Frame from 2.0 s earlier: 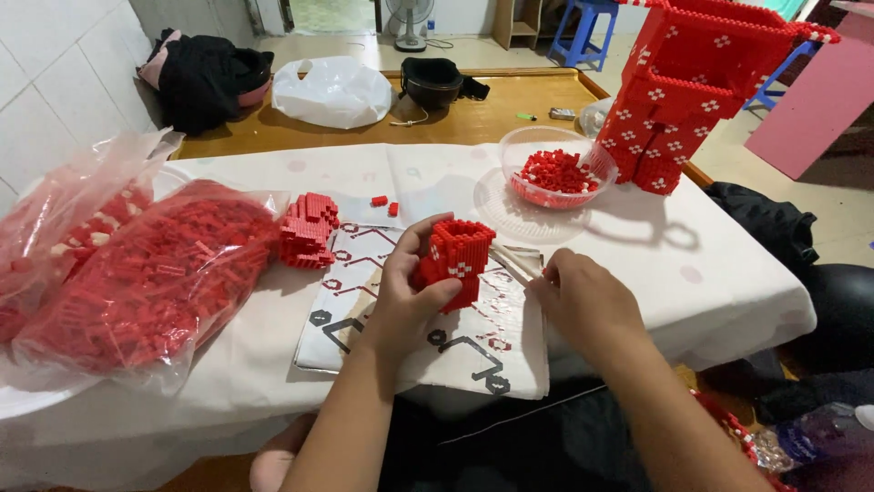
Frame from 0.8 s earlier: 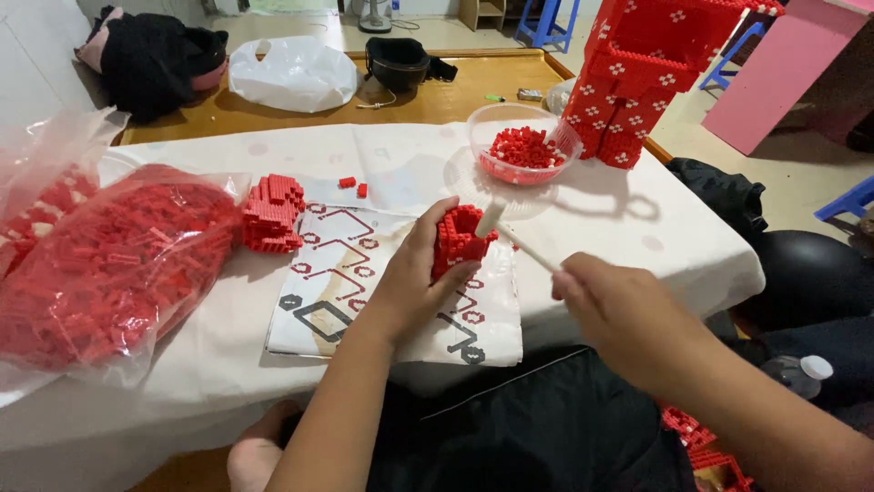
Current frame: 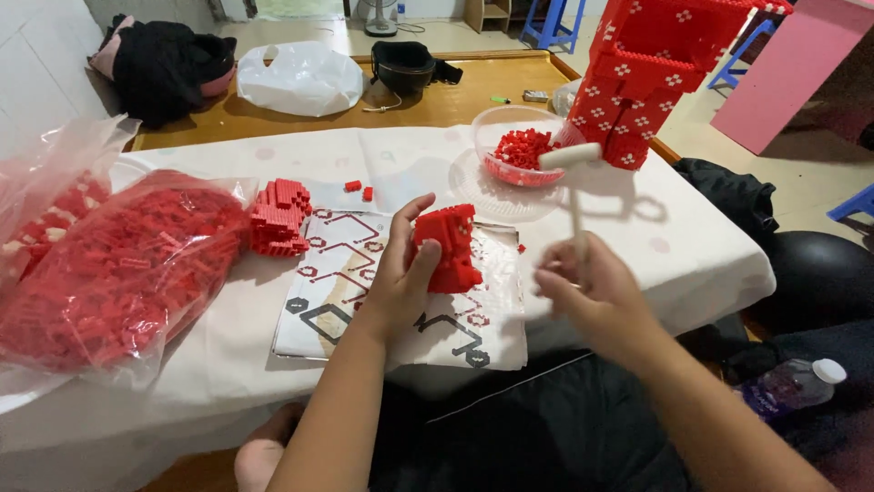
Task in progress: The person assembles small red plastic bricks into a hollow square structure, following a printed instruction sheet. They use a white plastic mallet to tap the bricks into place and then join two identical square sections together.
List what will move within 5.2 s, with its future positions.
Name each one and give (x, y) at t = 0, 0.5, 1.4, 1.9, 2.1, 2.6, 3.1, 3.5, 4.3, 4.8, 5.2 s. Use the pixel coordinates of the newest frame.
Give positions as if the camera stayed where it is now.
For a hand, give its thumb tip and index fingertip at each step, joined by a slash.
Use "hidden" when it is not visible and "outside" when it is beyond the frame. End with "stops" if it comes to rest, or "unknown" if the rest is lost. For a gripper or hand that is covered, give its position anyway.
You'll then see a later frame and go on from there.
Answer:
white plastic mallet: (575, 198) (520, 178) (480, 195) (515, 190) (534, 160) (538, 166) (501, 192) (531, 179) (543, 155) (578, 120) (594, 130)
hollow red brick section: (448, 249) (450, 253) (452, 256) (453, 253) (454, 254) (453, 255) (454, 255) (447, 255) (453, 263) (460, 263) (468, 267)
left hand: (439, 238)/(435, 203) (475, 264)/(447, 211) (470, 263)/(437, 197) (471, 264)/(438, 200) (470, 265)/(440, 203) (469, 267)/(440, 205) (471, 267)/(441, 204) (456, 255)/(443, 209) (465, 272)/(453, 210) (468, 273)/(460, 224) (470, 276)/(462, 228)
right hand: (543, 273)/(549, 263) (525, 226)/(517, 246) (537, 260)/(548, 283) (543, 256)/(557, 275) (556, 239)/(560, 269) (551, 253)/(556, 272) (547, 261)/(568, 279) (547, 223)/(538, 250) (573, 230)/(571, 260) (606, 198)/(591, 236) (593, 222)/(585, 257)

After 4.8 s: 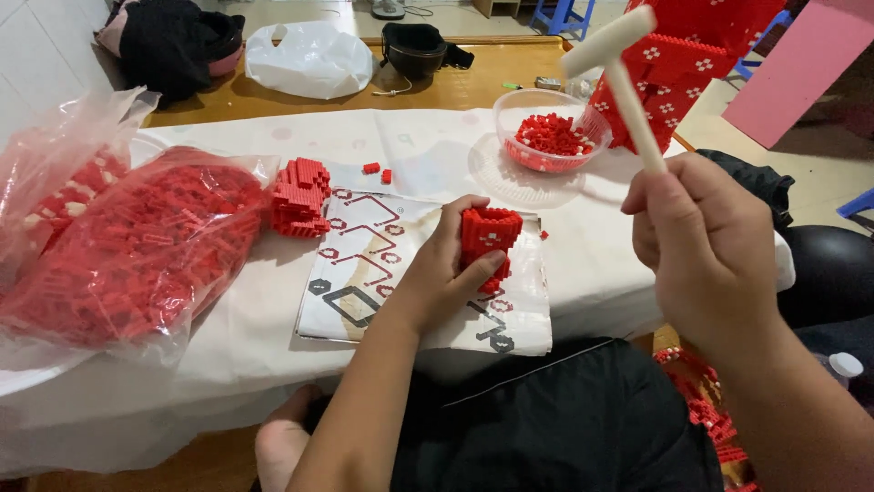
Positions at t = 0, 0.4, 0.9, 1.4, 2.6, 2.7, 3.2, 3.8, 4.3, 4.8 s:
white plastic mallet: (627, 96) (640, 107) (530, 231) (549, 192) (570, 169) (567, 169) (644, 103) (693, 144) (570, 197) (516, 214)
hollow red brick section: (488, 246) (494, 250) (488, 240) (487, 236) (486, 230) (488, 229) (481, 238) (484, 240) (482, 240) (425, 235)
left hand: (498, 256)/(486, 206) (497, 259)/(488, 210) (500, 249)/(483, 203) (500, 249)/(485, 209) (464, 222)/(464, 180) (464, 222)/(463, 181) (492, 247)/(472, 191) (497, 259)/(479, 208) (493, 257)/(478, 208) (400, 214)/(424, 167)
right hand: (653, 178)/(633, 218) (633, 204)/(622, 241) (578, 272)/(594, 298) (575, 267)/(583, 287) (581, 228)/(567, 265) (579, 231)/(565, 267) (646, 199)/(625, 229) (673, 252)/(651, 271) (613, 261)/(605, 297) (547, 232)/(545, 258)

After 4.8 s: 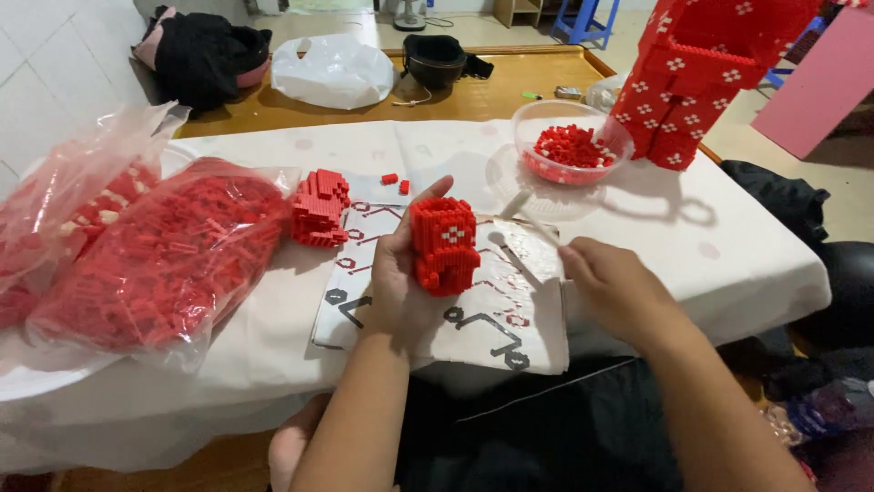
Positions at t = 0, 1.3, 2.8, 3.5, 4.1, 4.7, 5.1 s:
white plastic mallet: (535, 225) hidden (528, 192) hidden hidden hidden hidden
hollow red brick section: (444, 246) (506, 207) (580, 192) (525, 213) (531, 215) stops
hollow red brick section: (320, 208) (320, 208) (341, 184) (469, 207) (466, 218) (474, 228) (474, 231)
left hand: (419, 225)/(444, 178) (489, 175)/(471, 157) (359, 196)/(318, 152) (489, 227)/(459, 179) (485, 239)/(447, 199) (497, 241)/(482, 195) (496, 260)/(479, 198)
right hand: (567, 246)/(565, 271) (491, 259)/(503, 180) (583, 208)/(589, 168) (524, 242)/(528, 177) (526, 237)/(537, 182) (524, 244)/(534, 188) (526, 244)/(534, 189)

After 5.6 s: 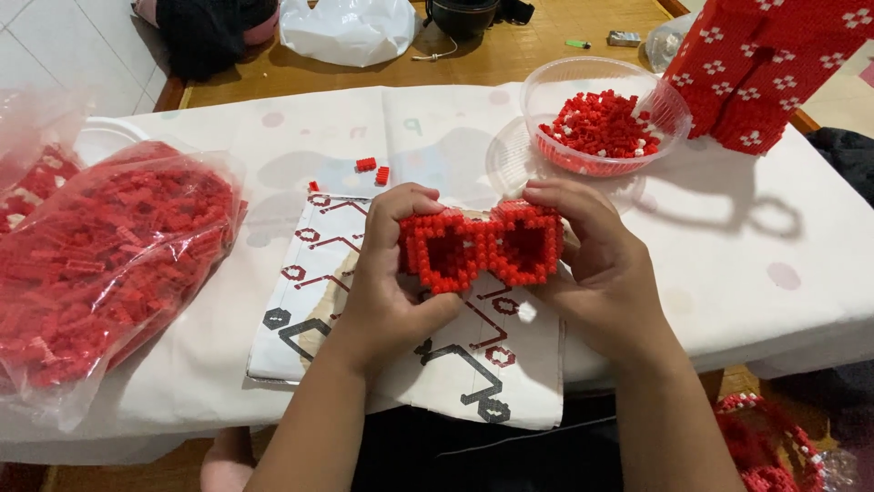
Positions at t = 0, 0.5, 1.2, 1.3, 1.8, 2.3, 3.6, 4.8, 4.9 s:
hollow red brick section: (523, 242) (523, 243) (527, 246) (527, 246) (530, 249) (527, 238) (544, 253) (540, 225) (546, 228)
hollow red brick section: (442, 250) (444, 251) (446, 254) (447, 254) (446, 254) (442, 238) (456, 263) (451, 238) (451, 239)
left hand: (459, 295)/(437, 211) (455, 294)/(447, 215) (454, 299)/(453, 219) (457, 298)/(453, 219) (458, 304)/(452, 219) (471, 272)/(426, 161) (450, 261)/(464, 215) (457, 251)/(433, 199) (459, 257)/(435, 200)
right hand: (512, 274)/(530, 198) (514, 274)/(531, 198) (519, 274)/(530, 201) (519, 274)/(530, 200) (514, 285)/(532, 200) (513, 293)/(532, 182) (657, 235)/(535, 181) (545, 257)/(560, 180) (610, 235)/(624, 183)

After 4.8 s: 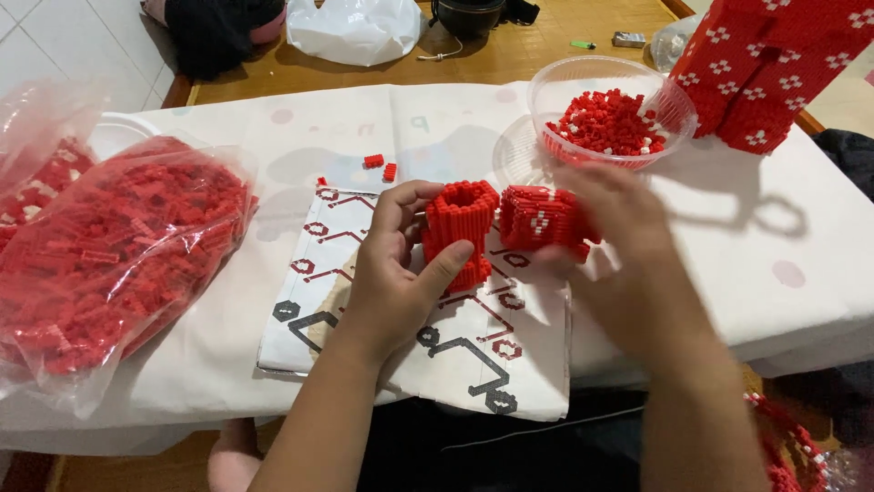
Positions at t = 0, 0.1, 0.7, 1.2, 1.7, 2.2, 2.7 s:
white plastic mallet: hidden (614, 237) (630, 185) (590, 213) (565, 247) (720, 108) (651, 150)
left hand: (466, 245)/(441, 193) (468, 251)/(443, 195) (492, 271)/(463, 192) (490, 268)/(465, 193) (482, 273)/(457, 192) stops
right hand: (551, 253)/(567, 177) (616, 232)/(631, 180) (706, 211)/(705, 220) (645, 245)/(640, 245) (673, 288)/(657, 317) (707, 319)/(669, 374) (664, 302)/(650, 356)

